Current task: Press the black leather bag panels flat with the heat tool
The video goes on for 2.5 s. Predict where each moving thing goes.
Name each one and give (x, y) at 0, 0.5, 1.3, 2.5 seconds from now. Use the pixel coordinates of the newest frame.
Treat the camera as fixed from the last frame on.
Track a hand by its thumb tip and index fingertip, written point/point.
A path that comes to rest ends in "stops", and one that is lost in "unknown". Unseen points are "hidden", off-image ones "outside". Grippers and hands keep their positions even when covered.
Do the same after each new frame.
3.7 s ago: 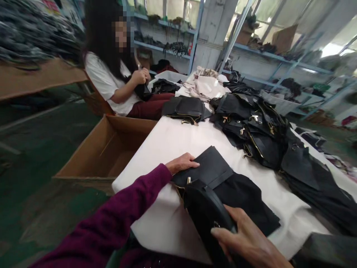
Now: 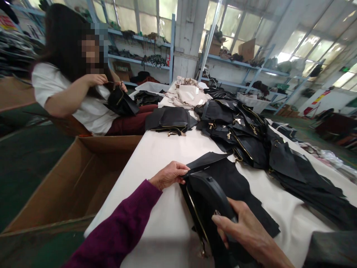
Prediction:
black handheld heat tool: (216, 203) (220, 202) (283, 217) (270, 182)
black leather bag panel with gold zipper: (223, 195) (226, 194) (224, 205) (223, 196)
left hand: (191, 174)/(191, 175) (193, 176)/(194, 176) (224, 174)/(227, 173) (215, 159)/(214, 162)
right hand: (212, 215)/(218, 221) (217, 214)/(225, 223) (279, 230)/(287, 251) (261, 177)/(264, 187)

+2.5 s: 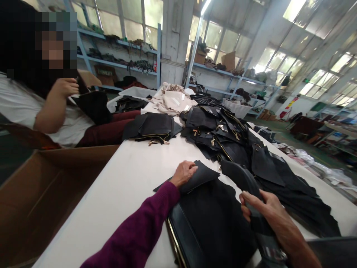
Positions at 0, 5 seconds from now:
black leather bag panel with gold zipper: (206, 212) (151, 121)
left hand: (198, 170)/(197, 172) (170, 186)/(169, 185)

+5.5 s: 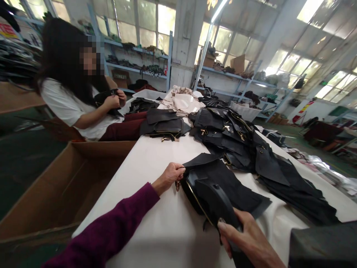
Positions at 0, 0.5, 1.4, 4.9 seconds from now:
black handheld heat tool: (220, 207) (212, 195) (303, 239) outside
black leather bag panel with gold zipper: (222, 186) (229, 190) (224, 199) (214, 212)
left hand: (187, 170)/(181, 175) (190, 178)/(182, 183) (220, 228)/(218, 238) (190, 195)/(194, 197)
right hand: (218, 221)/(224, 230) (206, 194)/(211, 201) (291, 240)/(300, 264) outside

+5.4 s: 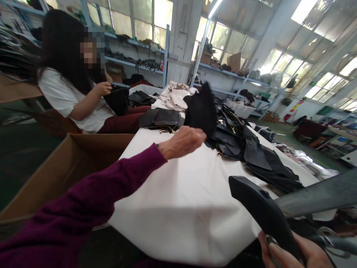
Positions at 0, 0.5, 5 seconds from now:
black leather bag panel with gold zipper: (201, 113) (198, 167) (165, 116)
left hand: (201, 141)/(197, 146) (182, 200)/(186, 190) (137, 186)/(141, 168)

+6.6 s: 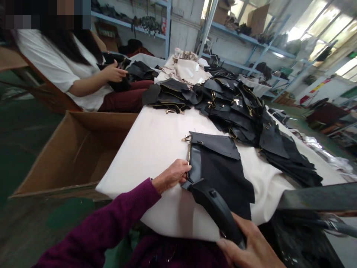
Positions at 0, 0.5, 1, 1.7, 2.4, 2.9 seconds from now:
black handheld heat tool: (218, 210) hidden hidden (248, 173) (231, 175) (240, 181)
black leather bag panel with gold zipper: (218, 170) (221, 171) (231, 178) (232, 180) (238, 176) (243, 179)
left hand: (195, 168)/(188, 170) (193, 154)/(192, 155) (201, 149)/(195, 153) (197, 154)/(194, 154) (199, 154)/(196, 154) (203, 155)/(199, 157)

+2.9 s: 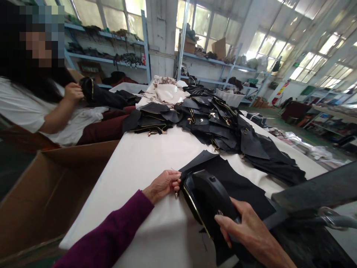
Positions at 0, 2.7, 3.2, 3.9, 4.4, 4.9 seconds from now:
black handheld heat tool: (218, 199) (211, 241) (224, 225) (202, 205) (188, 193) (197, 187)
black leather bag panel with gold zipper: (226, 194) (184, 175) (180, 175) (172, 174) (181, 174) (185, 189)
left hand: (183, 176)/(181, 178) (166, 216)/(176, 209) (165, 216)/(176, 209) (152, 192)/(159, 188) (150, 170)/(154, 172) (152, 191)/(156, 193)
right hand: (217, 214)/(222, 221) outside (224, 255)/outside unknown

